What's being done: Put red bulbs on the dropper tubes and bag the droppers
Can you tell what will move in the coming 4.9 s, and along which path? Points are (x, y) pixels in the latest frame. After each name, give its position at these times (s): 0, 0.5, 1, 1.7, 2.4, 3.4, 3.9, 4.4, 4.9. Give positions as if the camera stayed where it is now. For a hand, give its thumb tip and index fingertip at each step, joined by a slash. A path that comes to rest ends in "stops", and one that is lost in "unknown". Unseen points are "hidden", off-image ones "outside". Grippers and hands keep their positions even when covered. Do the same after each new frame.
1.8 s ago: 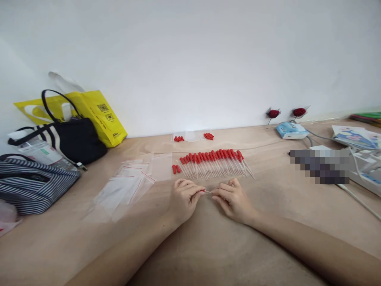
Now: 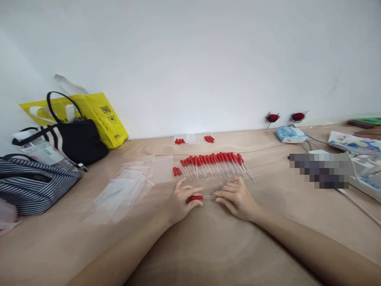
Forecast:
dropper with red bulb: (203, 198) (203, 198) (204, 198) (217, 166) hidden hidden hidden hidden hidden
red rubber bulb: (179, 171) (179, 171) (179, 171) (179, 171) (179, 170) (213, 192) (227, 186) (227, 190) (225, 189)
clear dropper tube: hidden hidden hidden hidden hidden hidden (179, 171) (185, 183) (199, 191)
left hand: (203, 202)/(204, 190) (202, 200)/(203, 202) (202, 200)/(203, 202) (184, 181)/(183, 174) (180, 175)/(176, 174) (188, 181)/(187, 180) (181, 168)/(178, 168) (186, 183)/(185, 186) (199, 196)/(199, 195)
right hand: (218, 199)/(214, 198) (216, 197)/(216, 202) (216, 197)/(219, 206) (223, 176)/(221, 174) (211, 169)/(209, 169) (216, 195)/(206, 188) (225, 191)/(222, 186) (225, 192)/(228, 191) (222, 197)/(218, 188)

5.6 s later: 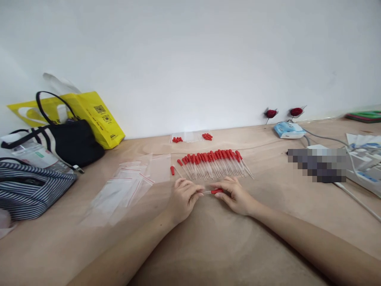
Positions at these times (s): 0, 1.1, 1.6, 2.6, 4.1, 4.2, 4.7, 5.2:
red rubber bulb: (173, 171) (173, 171) (173, 171) (173, 171) hidden hidden (189, 195) (197, 194)
clear dropper tube: hidden hidden hidden hidden (179, 172) (179, 176) (194, 200) (207, 192)
left hand: (202, 192)/(204, 192) (204, 196)/(208, 198) (206, 195)/(208, 196) (186, 175)/(188, 175) (179, 170)/(178, 166) (178, 172)/(178, 167) (191, 192)/(190, 188) (202, 190)/(196, 193)
right hand: (216, 194)/(210, 191) (211, 200)/(210, 200) (210, 198)/(209, 197) (220, 188)/(218, 172) (221, 184)/(218, 180) (221, 185)/(218, 180) (213, 196)/(217, 195) (216, 195)/(212, 187)

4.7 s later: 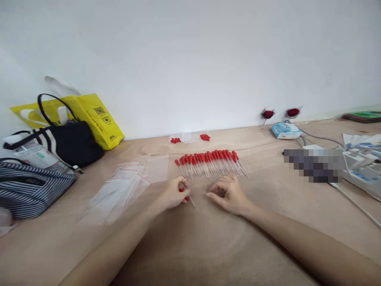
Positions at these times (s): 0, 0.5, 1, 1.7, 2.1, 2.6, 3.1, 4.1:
red rubber bulb: (185, 195) (192, 193) (194, 196) (191, 188) (192, 192) (194, 196) (189, 187) (179, 159)
clear dropper tube: (190, 199) (203, 191) (209, 185) (204, 189) (205, 191) (204, 194) (200, 189) (179, 171)
left hand: (188, 192)/(187, 188) (198, 190)/(192, 192) (196, 198)/(199, 197) (196, 189)/(197, 190) (197, 192)/(199, 194) (199, 196)/(200, 198) (193, 187)/(194, 187) (186, 163)/(181, 159)
right hand: (209, 196)/(212, 194) (212, 194)/(209, 187) (213, 186)/(211, 187) (209, 192)/(208, 194) (210, 193)/(207, 195) (209, 194)/(205, 198) (206, 194)/(202, 193) (209, 194)/(204, 192)

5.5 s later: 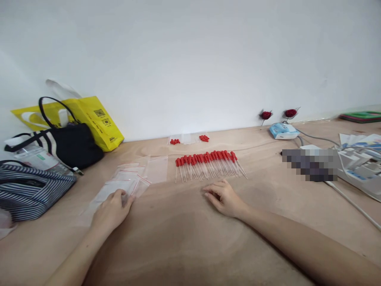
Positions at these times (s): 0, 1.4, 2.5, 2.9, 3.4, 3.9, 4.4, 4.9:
clear zip bag: (111, 199) (181, 205) (193, 202) (196, 202) (199, 202) (199, 204) (201, 202) (202, 200)
dropper with red bulb: (238, 163) (238, 163) (238, 163) (238, 163) (239, 164) (240, 165) (237, 176) (218, 187)
left hand: (131, 194)/(124, 195) (197, 222)/(198, 196) (199, 218)/(202, 189) (196, 216)/(201, 194) (198, 218)/(204, 196) (199, 219)/(204, 197) (199, 217)/(203, 195) (199, 216)/(201, 191)
right hand: (207, 195)/(202, 193) (205, 214)/(201, 207) (219, 223)/(207, 205) (225, 211)/(217, 206) (230, 154)/(234, 157) (233, 152)/(235, 156) (242, 159)/(242, 157) (228, 180)/(227, 180)

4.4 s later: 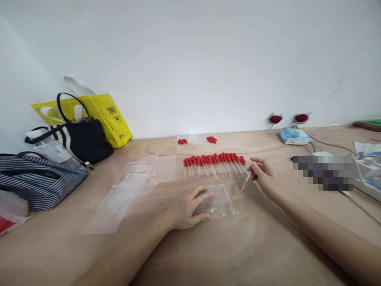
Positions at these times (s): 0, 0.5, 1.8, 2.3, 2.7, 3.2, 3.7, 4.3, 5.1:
dropper with red bulb: (248, 178) (228, 188) (219, 198) stops
dropper with red bulb: (245, 166) (245, 166) (246, 166) (255, 166) (254, 179) (249, 180) (240, 182) (220, 192) (219, 193)
left hand: (208, 218)/(212, 196) (208, 216)/(210, 191) (203, 212)/(209, 198) (203, 212)/(209, 198) (203, 211)/(208, 196) (202, 211)/(205, 191) (202, 211)/(206, 188) (202, 211)/(206, 190) (203, 212)/(208, 194)
right hand: (253, 161)/(252, 160) (238, 182)/(237, 182) (242, 157)/(243, 159) (255, 154)/(255, 154) (262, 166)/(261, 166) (259, 170)/(258, 171) (250, 175)/(250, 175) (230, 187)/(229, 191) (246, 159)/(249, 161)

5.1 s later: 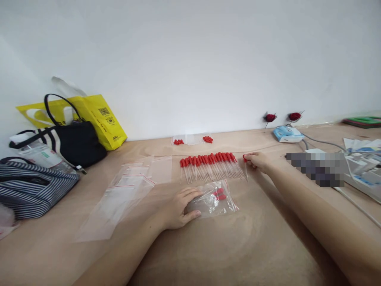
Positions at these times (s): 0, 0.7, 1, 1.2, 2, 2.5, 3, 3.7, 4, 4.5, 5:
dropper with red bulb: (246, 166) (239, 179) (240, 179) (232, 185) (218, 204) stops
dropper with red bulb: (238, 166) (238, 166) (238, 166) (238, 166) (238, 166) (238, 165) (240, 156) (241, 174) (245, 175) (226, 186) (212, 193)
right hand: (242, 158)/(245, 160) (249, 168)/(247, 166) (249, 169)/(248, 168) (240, 178)/(242, 177) (226, 196)/(223, 199) (235, 160)/(238, 162) (235, 152)/(239, 157) (243, 170)/(246, 163) (246, 169)/(250, 164) (231, 183)/(232, 181) (221, 190)/(219, 189)

